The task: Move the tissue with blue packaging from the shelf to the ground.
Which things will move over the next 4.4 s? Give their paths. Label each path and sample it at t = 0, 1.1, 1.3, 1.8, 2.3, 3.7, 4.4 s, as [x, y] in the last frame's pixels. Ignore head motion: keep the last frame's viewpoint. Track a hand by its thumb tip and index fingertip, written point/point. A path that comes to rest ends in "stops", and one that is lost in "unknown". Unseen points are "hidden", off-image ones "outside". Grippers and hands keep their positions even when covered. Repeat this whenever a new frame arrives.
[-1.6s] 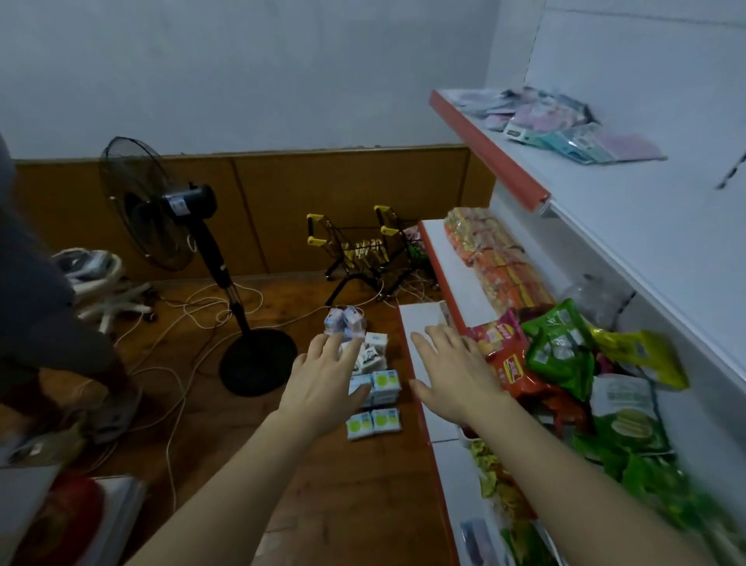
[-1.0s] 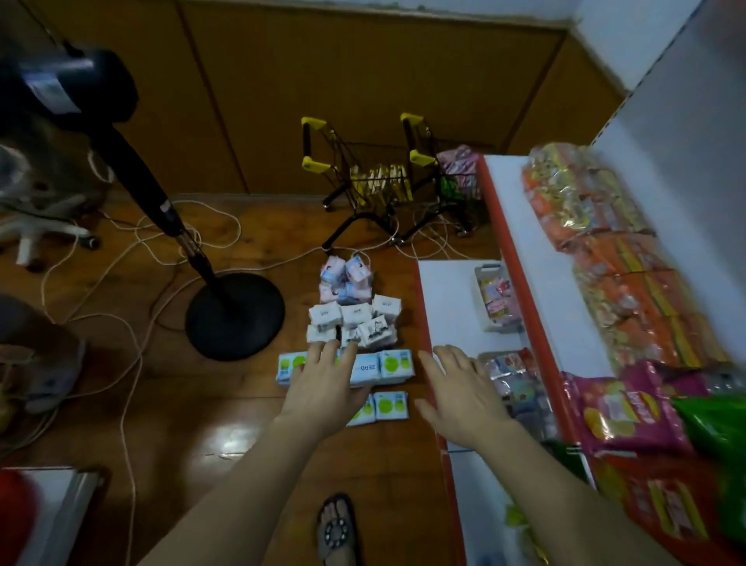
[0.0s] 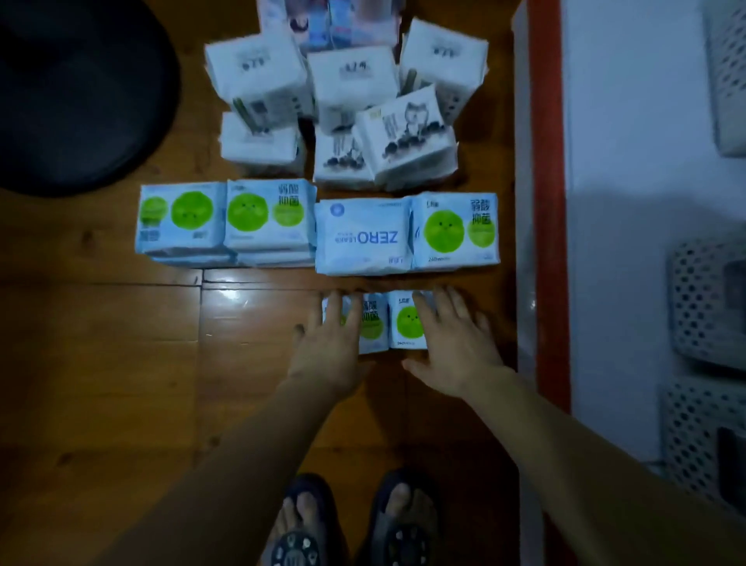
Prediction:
light blue tissue pack with green circles: [356, 323] [345, 238] hidden hidden hidden hidden hidden
light blue tissue pack with green circles: [421, 319] outside hidden hidden hidden hidden hidden

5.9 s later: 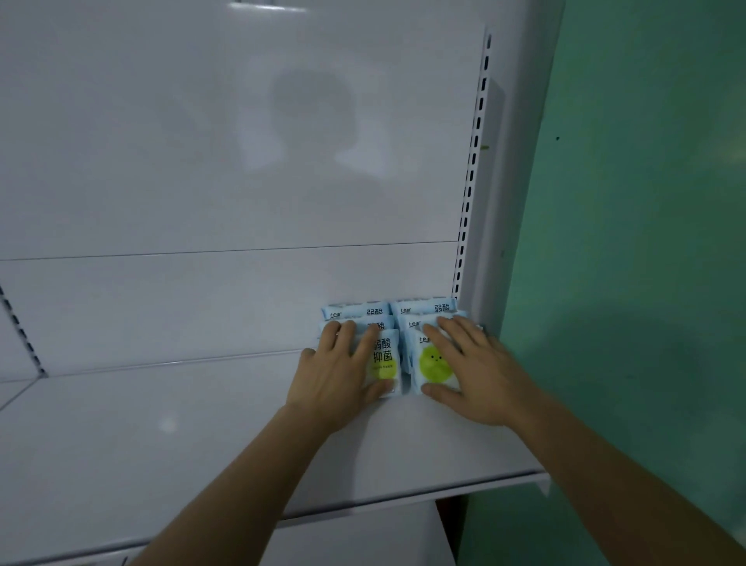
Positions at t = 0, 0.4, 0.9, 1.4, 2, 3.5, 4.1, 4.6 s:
left hand: [391, 378]/[370, 323] [368, 368]/[347, 323] [87, 443]/[36, 390] unknown
right hand: [423, 381]/[428, 319] [413, 359]/[420, 308] [136, 434]/[141, 353] unknown

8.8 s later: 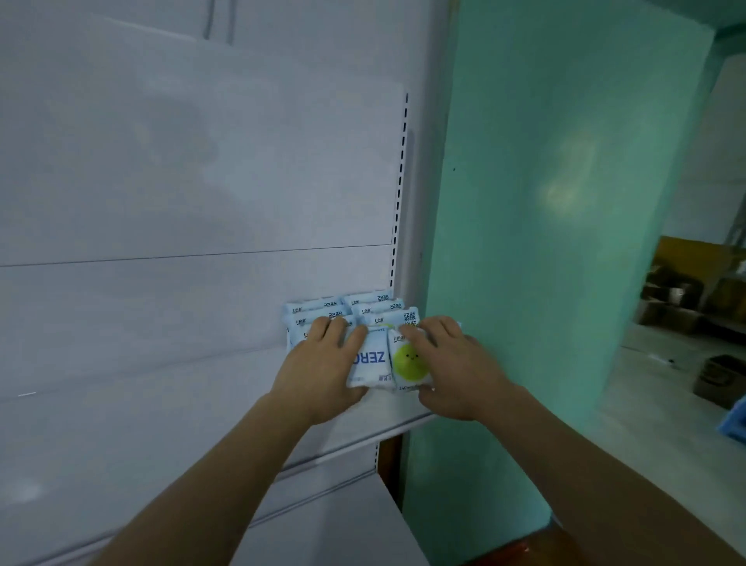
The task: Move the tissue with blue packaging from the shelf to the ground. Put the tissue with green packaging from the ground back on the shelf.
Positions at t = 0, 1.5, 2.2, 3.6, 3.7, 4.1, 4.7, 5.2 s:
light blue ZERO tissue pack: [358, 357] [348, 364] [348, 352] [341, 369] [341, 369] hidden hidden hidden
light blue tissue pack with green circles: [423, 356] [410, 347] [410, 347] [410, 347] hidden hidden hidden hidden
left hand: [365, 395]/[356, 335] [334, 359]/[317, 330] [327, 351]/[324, 326] outside outside unknown
right hand: [421, 386]/[404, 321] [359, 344]/[353, 335] [351, 326]/[340, 290] outside outside unknown

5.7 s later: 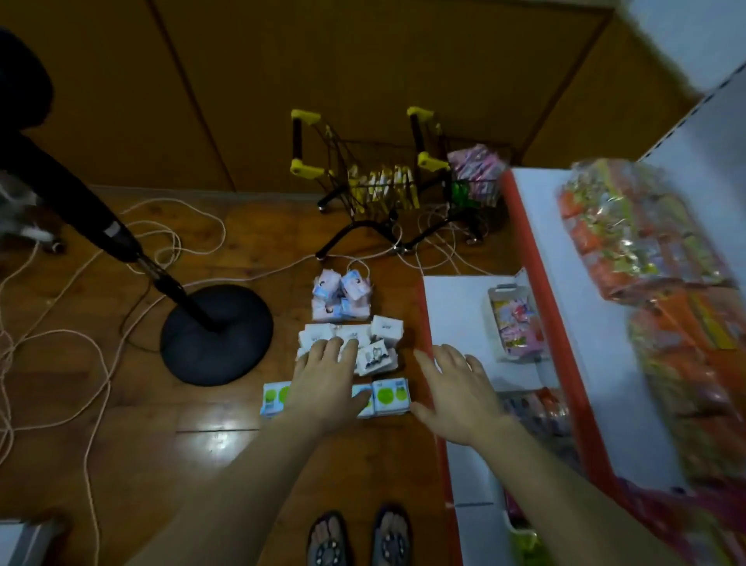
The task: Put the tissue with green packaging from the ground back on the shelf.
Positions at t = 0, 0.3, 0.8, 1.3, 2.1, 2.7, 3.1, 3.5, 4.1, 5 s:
light blue tissue pack with green circles: [358, 400] [358, 400] [358, 400] [358, 399] [363, 294] outside hidden hidden hidden hidden
light blue tissue pack with green circles: [392, 396] [392, 396] [392, 396] [391, 395] [424, 291] outside hidden hidden hidden hidden
left hand: [372, 383]/[355, 334] [372, 394]/[355, 359] [364, 412]/[355, 373] [358, 414]/[359, 379] [363, 319]/[362, 247] outside unknown
right hand: [408, 397]/[415, 344] [390, 397]/[394, 358] [385, 407]/[385, 372] [389, 408]/[385, 376] [415, 321]/[409, 252] outside unknown

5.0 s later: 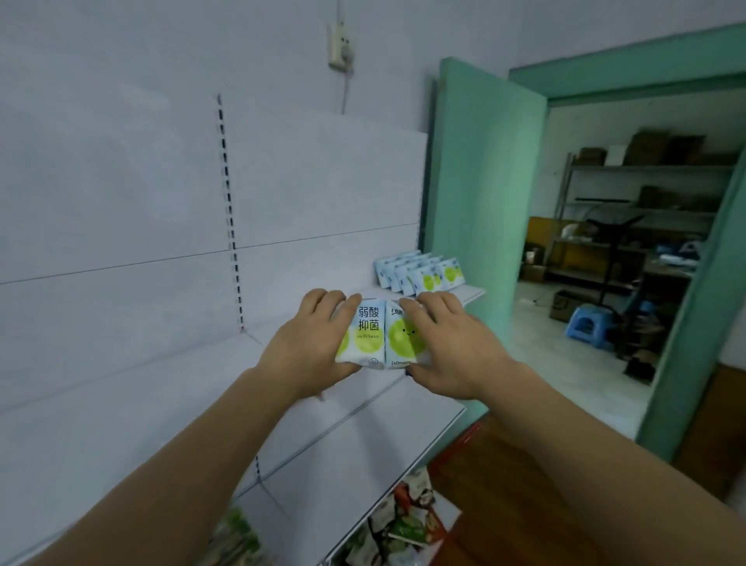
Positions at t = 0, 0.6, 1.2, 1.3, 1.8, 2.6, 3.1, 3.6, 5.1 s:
light blue tissue pack with green circles: [354, 331] [496, 303] [455, 274] [451, 275] [441, 281] [446, 281] [446, 283] [446, 283] hidden
light blue tissue pack with green circles: [417, 334] [541, 304] [484, 271] [478, 271] [464, 273] [471, 271] [474, 271] hidden hidden
left hand: [362, 365]/[351, 299] [499, 330]/[490, 280] [462, 292]/[449, 263] [456, 293]/[444, 264] [451, 297]/[434, 270] [456, 293]/[437, 265] [442, 270]/[419, 261] [407, 314]/[377, 296] unknown
right hand: [407, 364]/[405, 299] [530, 323]/[526, 277] [481, 285]/[473, 258] [475, 285]/[466, 260] [461, 290]/[447, 265] [466, 286]/[450, 259] [456, 267]/[435, 253] [418, 315]/[387, 288] unknown

